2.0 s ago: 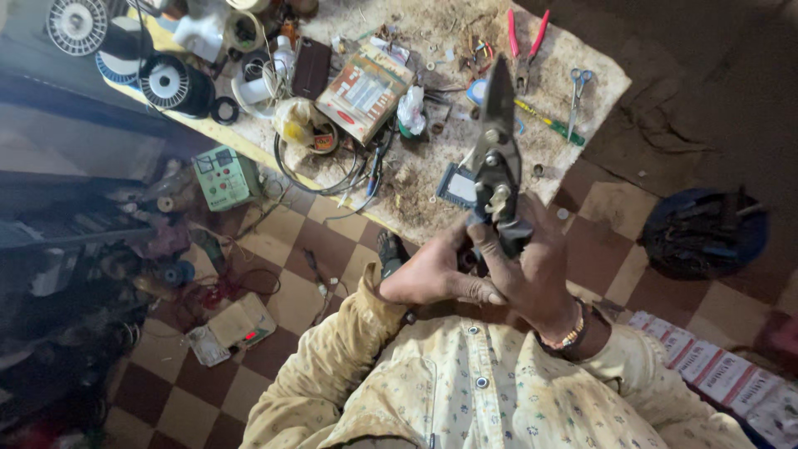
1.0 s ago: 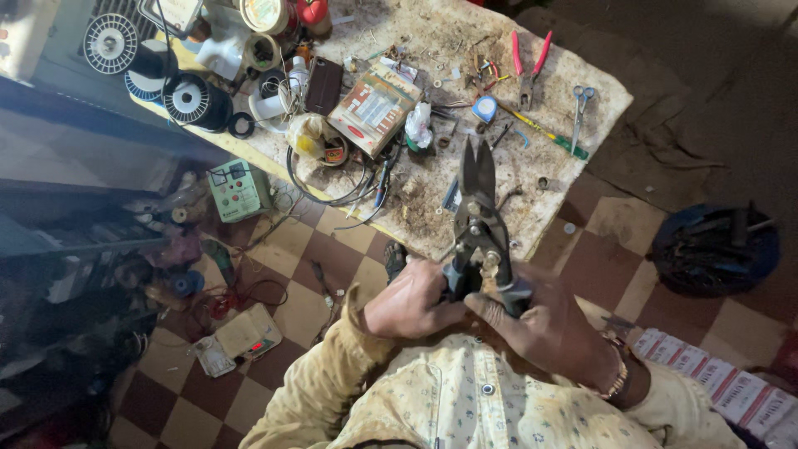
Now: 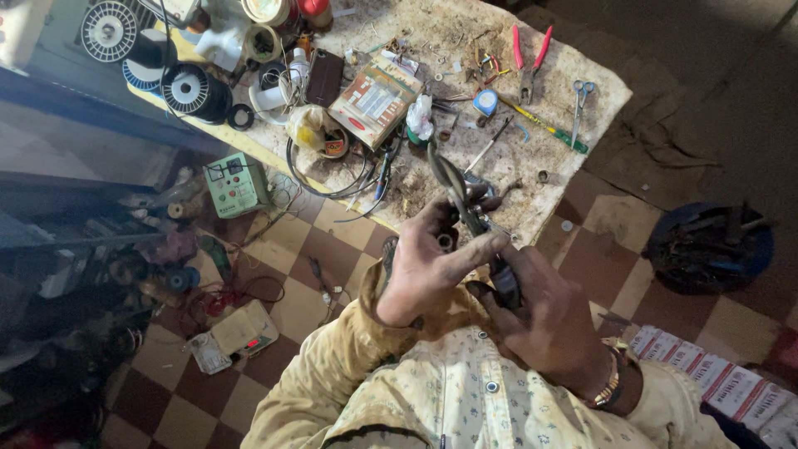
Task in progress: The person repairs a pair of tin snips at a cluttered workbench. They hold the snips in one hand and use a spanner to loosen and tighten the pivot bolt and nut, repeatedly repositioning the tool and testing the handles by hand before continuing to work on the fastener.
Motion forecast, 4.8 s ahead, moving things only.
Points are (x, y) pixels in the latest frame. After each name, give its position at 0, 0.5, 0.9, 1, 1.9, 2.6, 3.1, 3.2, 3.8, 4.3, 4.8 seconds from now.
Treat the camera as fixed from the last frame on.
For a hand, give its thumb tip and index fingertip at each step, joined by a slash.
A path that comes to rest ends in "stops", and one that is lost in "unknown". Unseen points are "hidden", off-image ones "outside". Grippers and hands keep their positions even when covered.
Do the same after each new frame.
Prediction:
black-handled tin snips: (475, 222) (517, 224) (535, 222) (538, 222) (547, 207) (568, 179) (511, 203) (490, 211) (432, 202) (458, 222) (490, 237)
small open-ended spanner: hidden hidden hidden hidden hidden hidden hidden hidden (501, 240) (512, 216) (536, 233)
multi-arm socket wrench: (445, 238) (478, 243) (490, 242) (493, 242) (506, 230) (480, 260) (461, 224) (465, 236) hidden hidden hidden
left hand: (497, 244)/(480, 193) (534, 258)/(519, 216) (548, 266)/(541, 217) (552, 264)/(548, 215) (561, 256)/(539, 205) (509, 275)/(504, 233) (490, 225)/(492, 167) (512, 239)/(503, 176) (453, 198)/(467, 186) (486, 238)/(493, 209) (514, 269)/(519, 236)
right hand: (483, 298)/(495, 241) (485, 325)/(501, 255) (501, 323)/(518, 258) (500, 323)/(514, 261) (503, 317)/(518, 254) (543, 291)/(541, 297) (497, 295)/(530, 223) (490, 294)/(522, 212) (486, 224)/(497, 210) (494, 209)/(499, 209) (543, 233)/(541, 233)

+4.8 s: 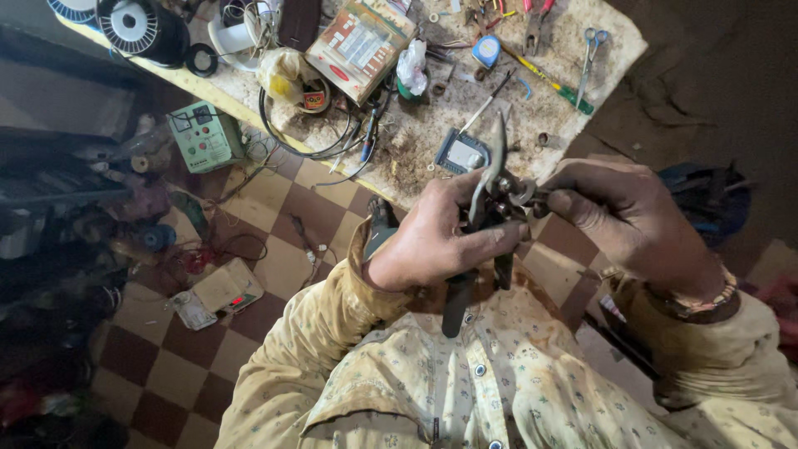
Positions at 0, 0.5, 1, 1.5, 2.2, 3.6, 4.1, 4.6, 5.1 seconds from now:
black-handled tin snips: (491, 200) (509, 200) (532, 208) (527, 222) (529, 209) (505, 195) (542, 172) (555, 189) (566, 194)
small open-ended spanner: (541, 196) (542, 188) (557, 202) (559, 212) (583, 206) (553, 191) (546, 167) (539, 141) (540, 146)
multi-arm socket wrench: hidden hidden hidden hidden hidden hidden (475, 147) (413, 217) (411, 198)
left hand: (517, 235)/(522, 198) (531, 232)/(530, 208) (539, 244)/(543, 218) (538, 254)/(539, 232) (543, 242)/(544, 226) (546, 224)/(542, 209) (587, 205)/(538, 166) (416, 181)/(417, 155) (436, 188)/(446, 163)
right hand: (549, 197)/(545, 196) (542, 190)/(562, 188) (550, 195)/(572, 194) (551, 213)/(587, 191) (601, 206)/(593, 208) (542, 209)/(525, 183) (532, 171)/(511, 168) (531, 151)/(515, 168) (536, 159)/(517, 172)

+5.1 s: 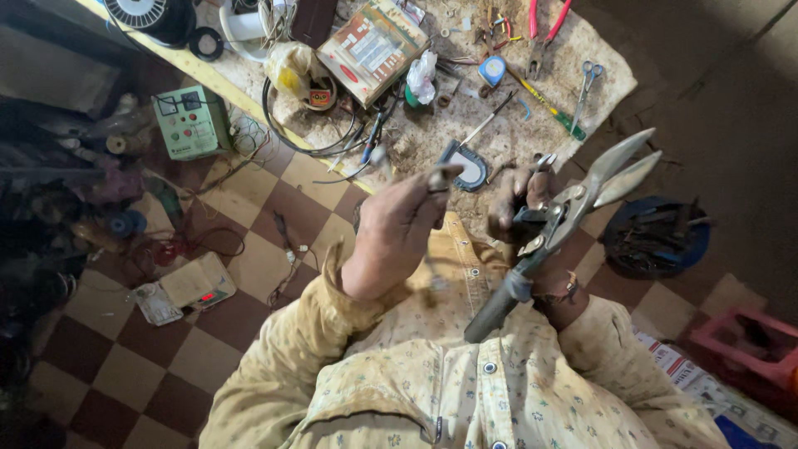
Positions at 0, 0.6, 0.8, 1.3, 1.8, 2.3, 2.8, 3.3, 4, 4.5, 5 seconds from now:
black-handled tin snips: (565, 215) (568, 224) (558, 227) (527, 211) (534, 213) (547, 218) (545, 215) (532, 221) (489, 214) (503, 211) (513, 211)
small open-ended spanner: (544, 166) (540, 164) (532, 161) (579, 246) (555, 228) (570, 219) (580, 214) (565, 229) (532, 203) (533, 186) (549, 177)
multi-arm socket wrench: (418, 206) (498, 227) (494, 229) (438, 199) (436, 198) (447, 198) (448, 202) (446, 185) (464, 181) (471, 190) (462, 191)
left hand: (443, 198)/(455, 173) (558, 278)/(568, 192) (559, 268)/(565, 199) (526, 243)/(512, 176) (524, 238)/(521, 182) (538, 247)/(536, 183) (544, 250)/(536, 183) (544, 251)/(522, 185) (495, 219)/(525, 182) (506, 219)/(522, 196) (542, 241)/(533, 198)
right hand: (539, 178)/(519, 189) (539, 190)/(516, 188) (536, 204)/(517, 193) (596, 273)/(599, 245) (565, 248)/(573, 234) (582, 241)/(596, 243) (604, 242)/(597, 228) (583, 264)/(588, 230) (569, 213)/(557, 188) (594, 198)/(550, 153) (550, 184)/(543, 160)

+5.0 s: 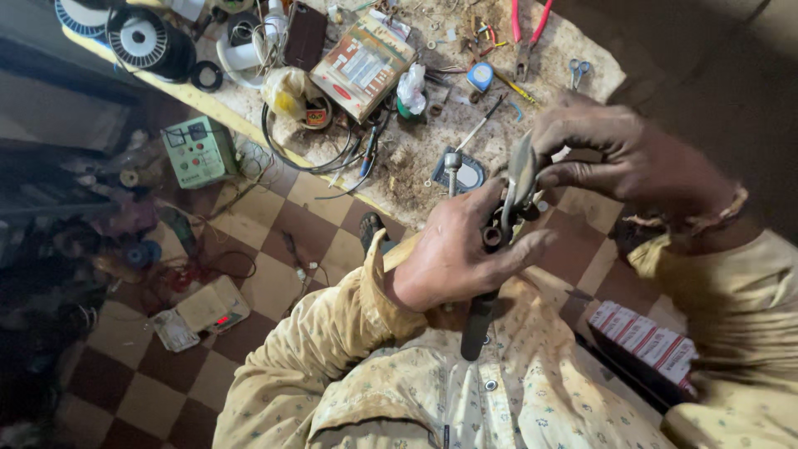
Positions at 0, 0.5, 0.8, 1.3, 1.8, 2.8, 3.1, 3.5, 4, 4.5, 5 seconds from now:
black-handled tin snips: (511, 215) (502, 195) (538, 200) (519, 208) (542, 199) (548, 191) (553, 189) (542, 189) (507, 204) (532, 209) (535, 215)
small open-ended spanner: (544, 178) (567, 150) hidden hidden hidden hidden hidden hidden (545, 189) hidden hidden
multi-arm socket wrench: (459, 200) (458, 188) (477, 196) (404, 144) (411, 145) (414, 146) (415, 141) (415, 154) (408, 147) (407, 150) (414, 148)
left hand: (542, 243)/(530, 200) (547, 212)/(511, 171) (587, 260)/(524, 162) (539, 276)/(489, 95) (567, 279)/(505, 78) (562, 253)/(509, 81) (567, 277)/(502, 112) (564, 224)/(520, 124) (543, 237)/(508, 135) (556, 293)/(511, 98) (560, 311)/(529, 94)
right hand: (546, 186)/(537, 162) (573, 137)/(572, 139) (518, 180)/(515, 187) (526, 178)/(508, 156) (577, 220)/(502, 137) (587, 212)/(515, 144) (553, 189)/(519, 167) (521, 196)/(516, 181) (555, 192)/(545, 194) (560, 192)/(534, 194) (572, 211)/(524, 164)

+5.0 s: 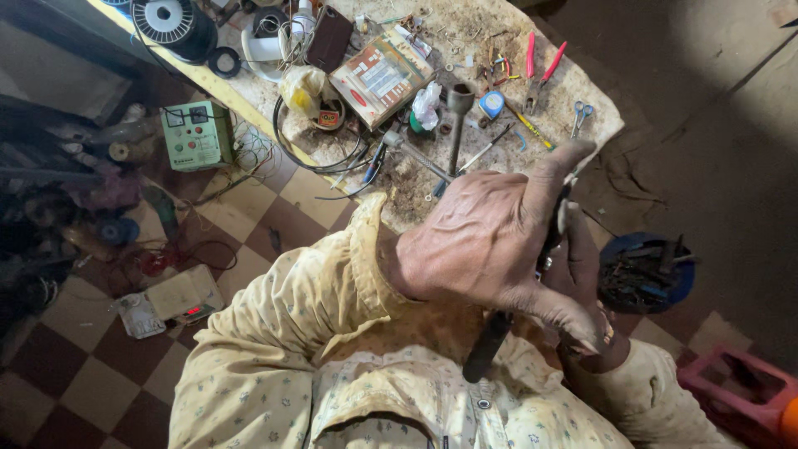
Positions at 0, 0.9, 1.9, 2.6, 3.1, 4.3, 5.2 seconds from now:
black-handled tin snips: (551, 247) (540, 247) (569, 252) (593, 252) (573, 245) (563, 274) (574, 277)
small open-ended spanner: hidden (571, 241) (591, 252) hidden hidden hidden hidden
multi-arm socket wrench: (451, 168) (465, 166) (508, 165) (497, 181) (500, 202) (475, 197) (533, 247)
left hand: (573, 342)/(568, 134) (556, 208)/(553, 208) (566, 258)/(584, 134) (581, 301)/(618, 142) (589, 178)/(618, 130) (513, 242)/(521, 229) (542, 261)/(546, 252)
right hand: (584, 247)/(538, 196) (590, 249)/(592, 231) (591, 269)/(591, 228) (573, 269)/(580, 235) (559, 259)/(569, 240) (567, 282)/(577, 262) (572, 299)/(582, 239)

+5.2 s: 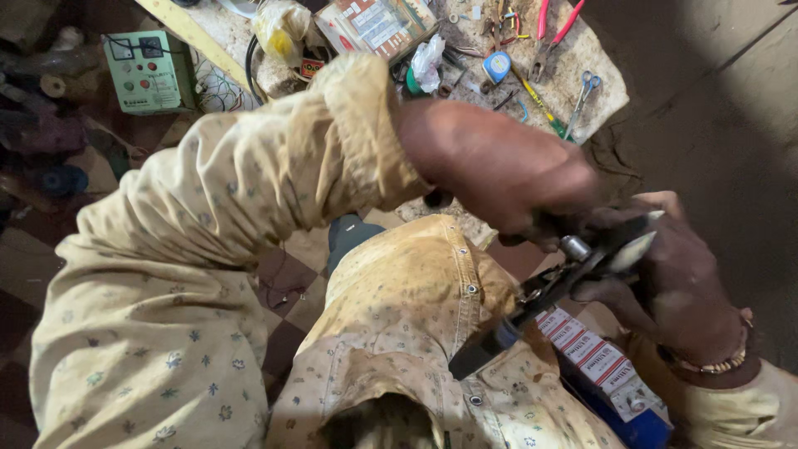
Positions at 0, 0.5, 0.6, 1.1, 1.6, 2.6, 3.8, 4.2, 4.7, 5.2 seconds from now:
black-handled tin snips: (580, 268) (581, 277) (575, 283) (557, 268) (526, 265) (539, 270) (550, 253) (508, 263) (478, 267) (506, 264)
small open-ended spanner: hidden hidden hidden (579, 267) (552, 264) (566, 265) (613, 245) (552, 248) (514, 250) (549, 253)
multi-arm socket wrench: (542, 234) (549, 244) (555, 249) (545, 223) (515, 200) (526, 209) (532, 182) (524, 190) (462, 210) (448, 215)
left hand: (552, 252)/(555, 240) (544, 265)/(555, 249) (548, 276)/(565, 249) (547, 276)/(556, 258) (483, 262)/(491, 239) (509, 271)/(507, 249) (512, 251)/(516, 236) (506, 269)/(515, 254) (459, 277)/(463, 255) (489, 272)/(485, 230)
right hand: (575, 290)/(594, 229) (568, 311)/(608, 243) (568, 317)/(609, 243) (597, 267)/(610, 256) (575, 265)/(578, 254) (564, 263)/(593, 251) (609, 250)/(612, 231) (553, 268)/(533, 251) (514, 269)/(478, 272) (540, 265)/(497, 268)

